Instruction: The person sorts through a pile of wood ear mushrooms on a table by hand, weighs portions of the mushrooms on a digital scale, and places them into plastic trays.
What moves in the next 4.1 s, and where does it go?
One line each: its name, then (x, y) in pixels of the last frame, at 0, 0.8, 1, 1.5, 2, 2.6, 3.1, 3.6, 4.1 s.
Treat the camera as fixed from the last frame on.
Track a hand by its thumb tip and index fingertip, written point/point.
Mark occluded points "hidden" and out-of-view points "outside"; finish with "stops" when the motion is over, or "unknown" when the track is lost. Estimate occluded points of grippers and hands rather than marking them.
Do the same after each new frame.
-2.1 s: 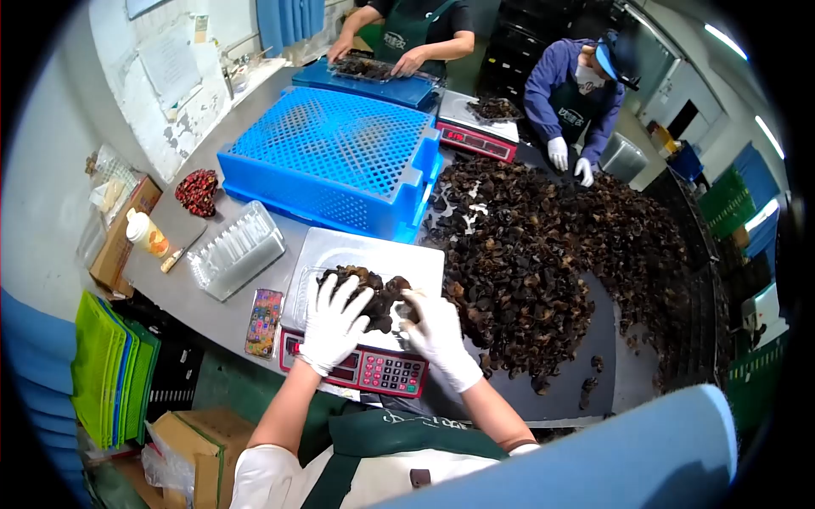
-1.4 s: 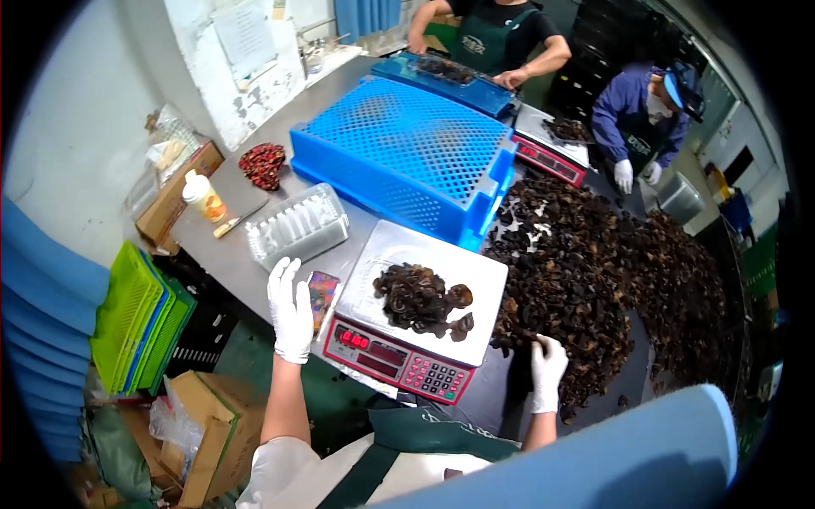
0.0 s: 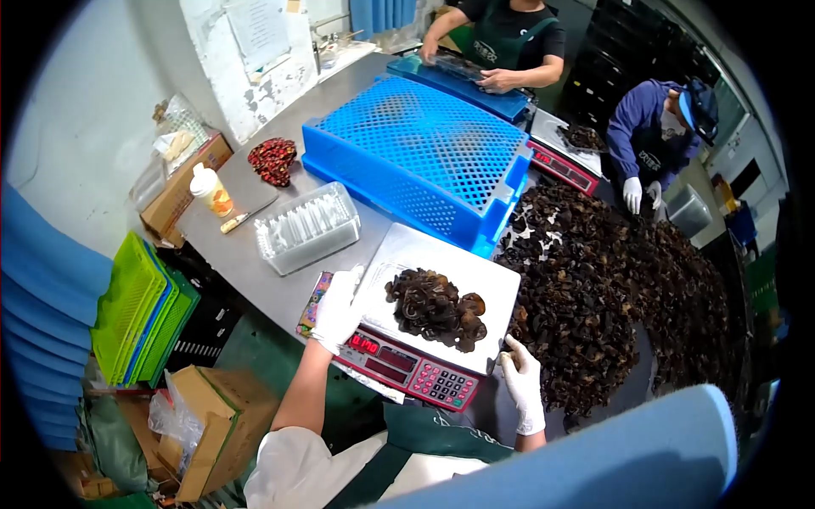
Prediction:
left hand: (363, 292)/(362, 270) (354, 292)/(350, 273) (358, 294)/(357, 272) (372, 294)/(369, 269) (387, 314)/(385, 288) (335, 287)/(326, 264) (374, 300)/(366, 280) (368, 298)/(363, 278) (354, 291)/(349, 271)
right hand: (503, 355)/(506, 338) (522, 337)/(527, 323) (591, 405)/(593, 400) (524, 396)/(533, 381) (474, 329)/(476, 315) (518, 355)/(518, 343) (516, 349)/(525, 335) (541, 326)/(538, 317) (520, 331)/(518, 320)

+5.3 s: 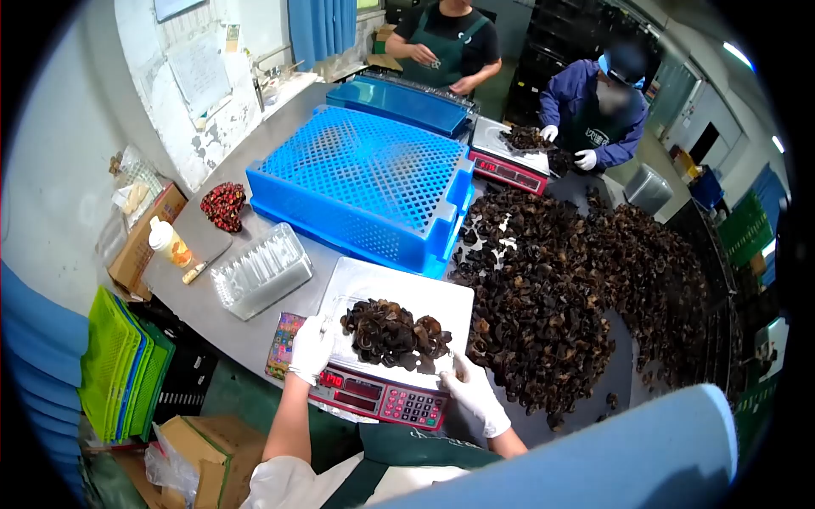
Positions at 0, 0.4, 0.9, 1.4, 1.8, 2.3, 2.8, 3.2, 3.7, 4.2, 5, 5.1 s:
clear plastic tray of mushrooms: (388, 335) (375, 268) (349, 182) (357, 141) stops
clear plastic tray: hidden hidden hidden hidden (256, 273) (363, 299) (391, 319) stops
left hand: (329, 327)/(326, 315) (312, 283)/(311, 272) (315, 210)/(305, 202) (267, 281)/(262, 278) (260, 291)/(256, 290) (316, 316)/(316, 315) (493, 387)/(501, 379) (510, 365)/(507, 356) (519, 360)/(517, 355) (537, 397)/(548, 379) (506, 385)/(510, 379) (504, 373)/(508, 362)
right hand: (444, 374)/(448, 356) (441, 276)/(438, 261) (416, 246)/(416, 233) (516, 335)/(513, 324) (524, 379)/(520, 371) (467, 436)/(463, 427) (554, 392)/(563, 382) (542, 416)/(550, 407) (533, 431)/(537, 423) (546, 409)/(559, 396) (495, 439)/(505, 417) (507, 440)/(519, 419)

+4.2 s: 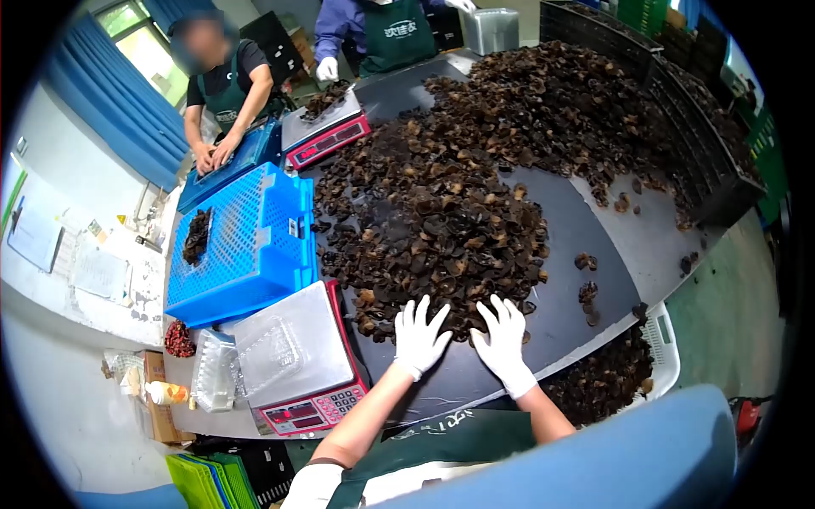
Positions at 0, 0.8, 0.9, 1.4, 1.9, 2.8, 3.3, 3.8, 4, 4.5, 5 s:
left hand: (450, 334)/(447, 310) (410, 341)/(409, 333) (409, 327)/(405, 315) (448, 339)/(447, 329) (424, 371)/(425, 353) (427, 414)/(419, 397) (414, 377)/(405, 360) (400, 332)/(395, 321) (392, 332)/(389, 326) (478, 356)/(481, 349) (429, 329)/(424, 323)
right hand: (472, 338)/(475, 317) (438, 396)/(431, 371) (443, 394)/(438, 369) (483, 394)/(482, 380) (453, 398)/(444, 378) (457, 363)/(458, 344) (461, 353)/(464, 349) (462, 350)/(462, 341) (529, 345)/(528, 335) (609, 343)/(613, 332) (484, 333)/(491, 320)

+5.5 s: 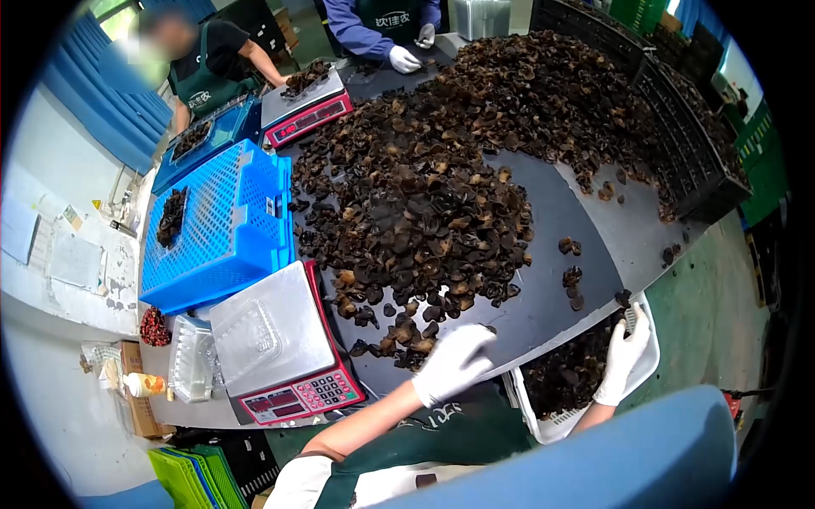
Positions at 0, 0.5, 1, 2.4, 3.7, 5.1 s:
handful of wood ear mushrooms: hidden hidden (419, 345) (411, 336) (413, 332) (259, 337)
left hand: (483, 362)/(487, 336) (409, 336)/(407, 319) (408, 375)/(368, 348) (367, 300)/(343, 282) (415, 337)/(399, 322) (250, 348)/(234, 324)
right hand: (619, 321)/(627, 305) (445, 351)/(454, 316) (456, 382)/(465, 337) (424, 302)/(420, 287) (414, 352)/(408, 324) (254, 345)/(244, 317)

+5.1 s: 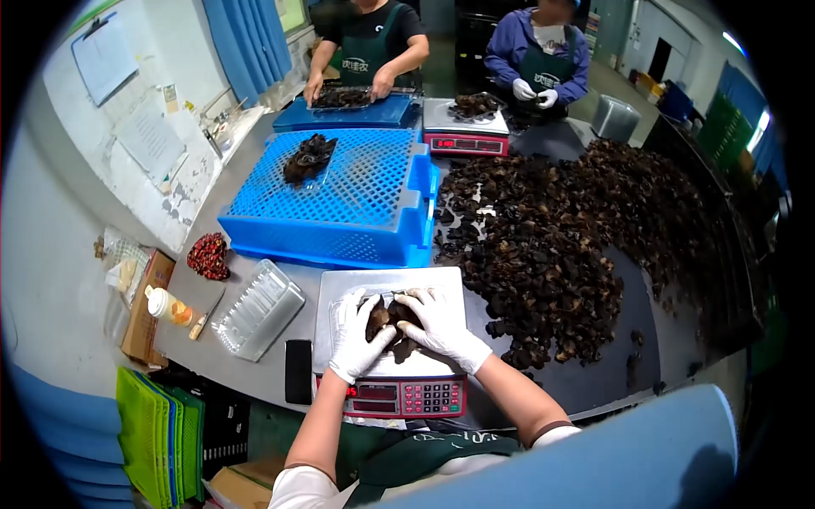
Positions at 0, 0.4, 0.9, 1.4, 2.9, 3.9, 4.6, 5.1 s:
handful of wood ear mushrooms: hidden hidden (511, 360) (518, 381) (409, 319) (427, 322) (424, 322) (414, 320)
left hand: (391, 332)/(378, 300) (411, 354)/(411, 338) (361, 331)/(361, 318) (508, 355)/(514, 334) (418, 329)/(408, 295) (425, 345)/(420, 296) (423, 345)/(422, 300) (413, 342)/(409, 291)
right hand: (400, 330)/(400, 297) (448, 304)/(445, 287) (519, 357)/(523, 342) (531, 402)/(547, 371) (420, 341)/(418, 301) (456, 314)/(449, 292) (455, 327)/(454, 311) (521, 320)/(520, 310)

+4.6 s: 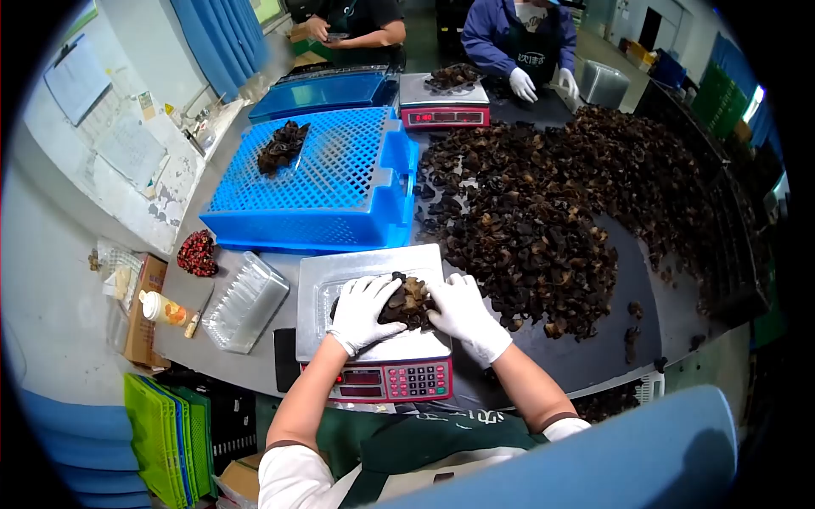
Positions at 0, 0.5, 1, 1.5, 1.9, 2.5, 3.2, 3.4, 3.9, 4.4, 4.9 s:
clear plastic tray: (373, 302) (373, 302) (373, 302) (366, 304) (362, 306) (362, 306) (328, 231) (328, 205) (330, 134) stops
clear plastic tray: hidden hidden hidden hidden hidden hidden hidden hidden hidden (241, 305) (279, 276)
handful of wood ear mushrooms: (406, 303) (394, 301) (377, 304) (377, 304) (377, 304) (377, 304) (331, 229) (330, 202) (330, 133) stops
left hand: (402, 328)/(397, 282) (387, 326)/(379, 273) (301, 314)/(296, 301) (317, 320)/(312, 303) (295, 330)/(283, 313) (297, 330)/(286, 315) (278, 264)/(274, 252) (280, 242)/(274, 232) (280, 236)/(276, 225) (246, 318)/(245, 317) (261, 314)/(261, 311)
right hand: (433, 308)/(431, 290) (503, 297)/(502, 286) (446, 313)/(446, 290) (412, 282)/(412, 270) (389, 282)/(385, 268) (449, 301)/(449, 290) (384, 217)/(381, 202) (378, 193)/(383, 181) (451, 247)/(451, 234) (502, 351)/(502, 343) (485, 386)/(483, 369)

